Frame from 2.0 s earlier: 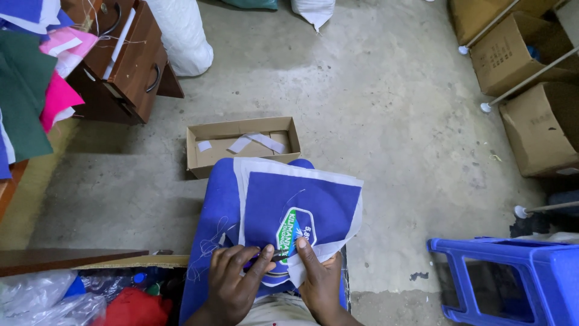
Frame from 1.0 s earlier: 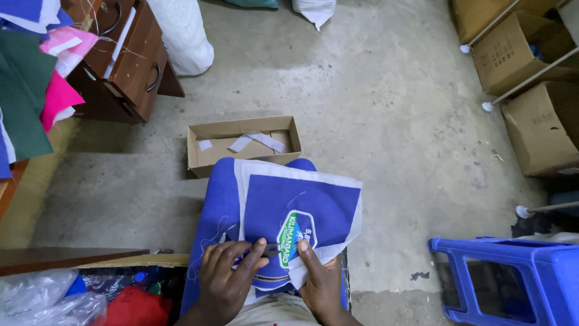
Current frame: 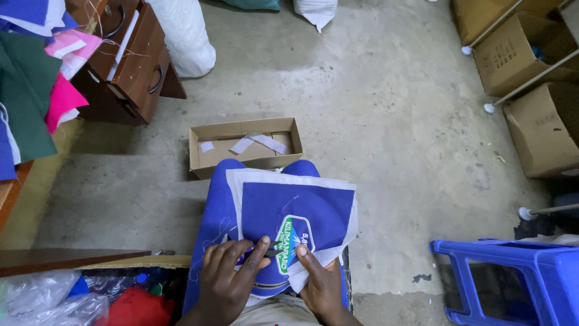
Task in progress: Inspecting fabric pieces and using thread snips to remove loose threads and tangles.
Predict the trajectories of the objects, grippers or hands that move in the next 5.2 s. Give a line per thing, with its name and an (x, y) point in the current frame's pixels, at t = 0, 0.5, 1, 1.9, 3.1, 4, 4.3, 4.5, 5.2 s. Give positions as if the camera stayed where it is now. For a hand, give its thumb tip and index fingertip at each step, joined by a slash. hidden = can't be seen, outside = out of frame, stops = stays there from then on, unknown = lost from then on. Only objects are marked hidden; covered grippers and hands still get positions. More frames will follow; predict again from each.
right hand: (302, 251)/(304, 224) (303, 251)/(307, 221) (301, 253)/(304, 224) (298, 255)/(303, 226) (298, 259)/(302, 229) (298, 258)/(297, 230) (298, 259)/(299, 230) (295, 260)/(292, 236) (297, 258)/(301, 226)

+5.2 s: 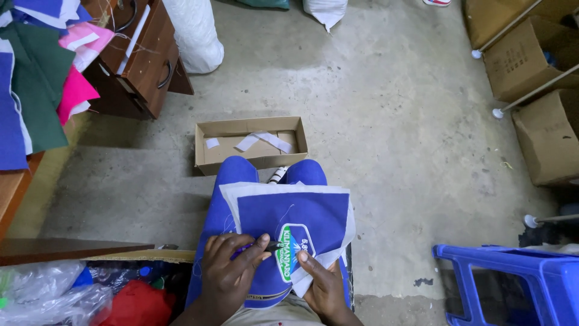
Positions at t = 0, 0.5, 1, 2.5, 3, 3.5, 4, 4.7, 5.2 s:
blue embroidered fabric piece with white backing: (289, 236) (289, 236) (286, 239) (282, 246) stops
right hand: (302, 257)/(306, 225) (301, 260)/(302, 228) (300, 259)/(302, 227) (301, 263)/(301, 228) (301, 264)/(298, 233) (302, 265)/(299, 234) (302, 263)/(300, 230) (300, 267)/(297, 245) (300, 266)/(298, 229)

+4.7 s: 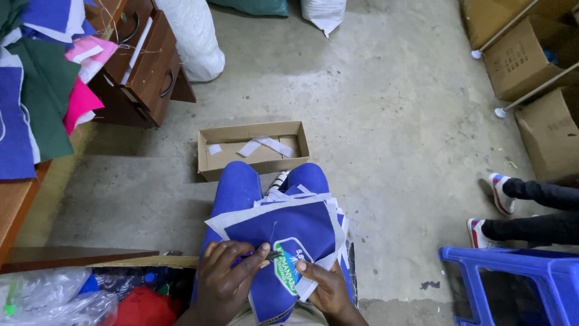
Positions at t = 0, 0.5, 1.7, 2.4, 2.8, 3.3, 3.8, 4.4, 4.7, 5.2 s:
blue embroidered fabric piece with white backing: (282, 252) (283, 251) (283, 253) (280, 260) (280, 258) (286, 250) (284, 252) (284, 252) (289, 243) (292, 241)
left hand: (261, 264)/(266, 246) (261, 265)/(266, 243) (267, 266)/(272, 246) (261, 266)/(270, 252) (264, 262)/(269, 243) (266, 268)/(269, 243) (269, 265)/(269, 245) (266, 262)/(270, 245) (267, 269)/(268, 248) (272, 273)/(273, 249)
right hand: (301, 270)/(298, 248) (301, 269)/(300, 232) (302, 273)/(300, 238) (300, 276)/(300, 234) (302, 275)/(300, 234) (306, 268)/(304, 233) (302, 271)/(301, 237) (303, 269)/(301, 235) (308, 260)/(309, 228) (307, 258)/(310, 231)

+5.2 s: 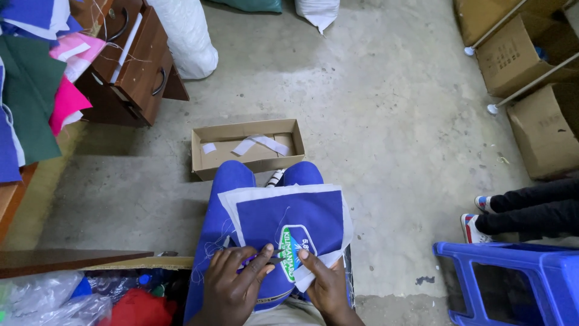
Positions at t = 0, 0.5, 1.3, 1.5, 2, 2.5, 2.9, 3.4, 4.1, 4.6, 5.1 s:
right hand: (304, 256)/(305, 228) (304, 256)/(308, 226) (305, 256)/(306, 228) (304, 256)/(303, 229) (302, 258)/(305, 228) (302, 259)/(306, 229) (303, 260)/(305, 239) (304, 259)/(313, 226) (301, 260)/(306, 232) (303, 254)/(298, 228) (304, 247)/(295, 243)

